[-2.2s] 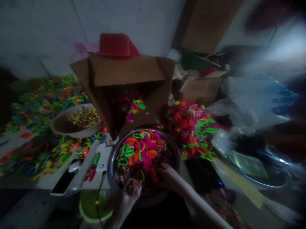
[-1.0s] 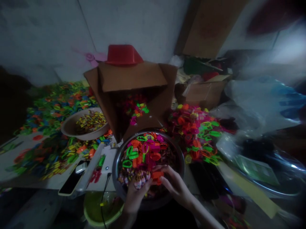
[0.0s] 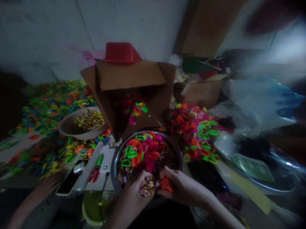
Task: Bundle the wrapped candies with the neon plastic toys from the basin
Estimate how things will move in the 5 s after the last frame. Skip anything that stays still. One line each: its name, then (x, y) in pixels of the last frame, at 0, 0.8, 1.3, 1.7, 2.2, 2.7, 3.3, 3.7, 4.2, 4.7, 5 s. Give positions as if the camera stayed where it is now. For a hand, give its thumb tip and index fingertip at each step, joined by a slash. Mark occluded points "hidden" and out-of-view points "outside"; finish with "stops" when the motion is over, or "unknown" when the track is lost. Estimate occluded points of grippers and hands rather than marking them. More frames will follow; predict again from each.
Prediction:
handful of wrapped candies: (148, 186) (151, 186) (154, 185) (153, 187) (152, 195) (148, 196) (154, 192) (155, 192) (159, 197) (159, 197) (159, 201)
orange plastic toy: (166, 184) (165, 184) (168, 184) (168, 184) (170, 201) (175, 198) (173, 196) (170, 197) (170, 199) (172, 193) (172, 194)
left hand: (151, 186)/(153, 182) (148, 189)/(156, 182) (153, 188)/(158, 181) (148, 186)/(157, 181) (146, 192)/(157, 191) (154, 191)/(153, 192) (151, 194)/(159, 186) (149, 194)/(159, 185) (147, 197)/(159, 189) (145, 194)/(160, 190) (150, 192)/(161, 191)
right hand: (159, 193)/(159, 183) (161, 196)/(159, 187) (161, 193)/(161, 186) (160, 193)/(161, 187) (164, 199)/(169, 201) (166, 209)/(166, 194) (169, 203)/(168, 193) (165, 203)/(164, 192) (168, 203)/(164, 195) (170, 191)/(171, 194) (168, 199)/(169, 197)

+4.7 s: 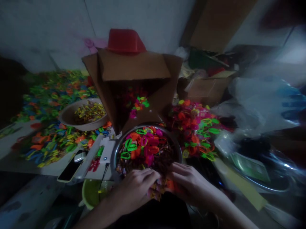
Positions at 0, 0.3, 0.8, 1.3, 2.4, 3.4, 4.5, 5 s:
handful of wrapped candies: (157, 188) (157, 192) (151, 189) (135, 182) (131, 177) (137, 173) (144, 178) (135, 176)
orange plastic toy: (171, 186) (171, 187) (175, 173) hidden hidden hidden hidden hidden
magenta plastic toy: hidden hidden hidden hidden hidden (150, 167) (153, 174) hidden
left hand: (144, 185)/(159, 182) (149, 184)/(160, 184) (158, 198)/(159, 189) (142, 183)/(141, 178) (138, 176)/(136, 173) (138, 173)/(141, 166) (134, 177)/(144, 169) (143, 178)/(140, 176)
right hand: (169, 184)/(170, 186) (166, 191)/(167, 189) (175, 179)/(172, 179) (167, 145)/(167, 141) (148, 160)/(148, 157) (149, 171)/(141, 161) (148, 173)/(148, 171) unknown

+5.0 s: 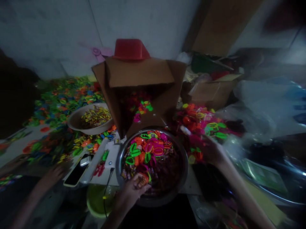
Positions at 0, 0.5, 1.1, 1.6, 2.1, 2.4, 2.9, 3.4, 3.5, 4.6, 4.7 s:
handful of wrapped candies: (141, 182) (134, 183) (145, 173) (144, 169) (147, 175) (147, 177) (151, 178) (150, 181) (150, 183) (131, 182) (131, 184)
magenta plastic toy: hidden hidden (160, 161) (159, 167) (164, 166) (164, 168) (166, 172) (167, 179) (168, 179) hidden hidden
left hand: (149, 185)/(146, 182) (141, 185)/(138, 181) (154, 174)/(150, 172) (153, 168)/(153, 169) (155, 175)/(153, 175) (153, 175)/(152, 173) (149, 178)/(153, 172) (150, 180)/(156, 180) (150, 180)/(157, 181) (139, 181)/(137, 177) (139, 183)/(138, 180)

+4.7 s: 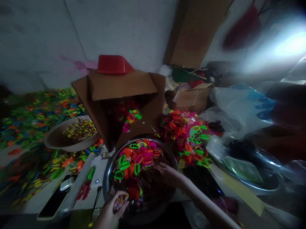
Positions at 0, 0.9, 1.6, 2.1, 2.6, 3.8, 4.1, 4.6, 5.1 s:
handful of wrapped candies: (120, 203) (124, 205) (124, 190) (130, 193) (131, 196) (137, 198) (138, 192) (141, 196) (141, 185)
orange plastic toy: hidden hidden (136, 185) (150, 187) (149, 189) (151, 195) (153, 190) (157, 194) (157, 191)
left hand: (128, 200)/(127, 197) (131, 202)/(131, 198) (132, 185)/(130, 186) (137, 190)/(135, 187) (139, 192)/(139, 189) (140, 199)/(143, 193) (145, 191)/(146, 190) (148, 198)/(149, 194) (147, 186)/(148, 185)

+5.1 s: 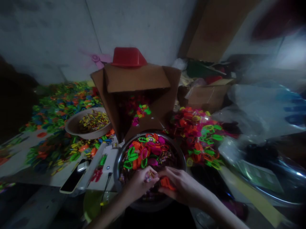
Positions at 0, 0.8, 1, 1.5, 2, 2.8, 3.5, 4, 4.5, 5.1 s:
handful of wrapped candies: (151, 176) (154, 182) (154, 183) (156, 184) (158, 186) (152, 193) (134, 188) (130, 190) (138, 183) (141, 179)
magenta plastic toy: hidden hidden hidden hidden hidden hidden hidden (152, 163) (152, 168) (155, 174)
left hand: (156, 178)/(157, 176) (160, 190)/(159, 180) (162, 191)/(159, 181) (162, 190)/(161, 177) (162, 189)/(163, 185) (158, 198)/(159, 196) (138, 189)/(140, 186) (134, 189)/(136, 187) (142, 182)/(142, 178) (147, 179)/(147, 176)
right hand: (160, 187)/(160, 179) (158, 190)/(157, 182) (159, 190)/(158, 184) (161, 188)/(162, 184) (166, 189)/(164, 182) (165, 195)/(164, 193) unknown

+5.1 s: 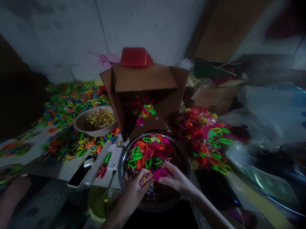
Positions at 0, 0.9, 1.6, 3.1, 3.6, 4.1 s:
handful of wrapped candies: (146, 178) (146, 181) (149, 184) hidden (132, 185) (137, 185)
magenta plastic toy: (160, 174) (163, 175) (163, 181) hidden hidden hidden
left hand: (152, 179)/(152, 176) (150, 180)/(152, 176) (145, 182)/(152, 176) unknown
right hand: (158, 182)/(160, 175) (160, 178)/(154, 173) (155, 182)/(152, 180) (166, 186)/(165, 185) (200, 139)/(199, 136) unknown

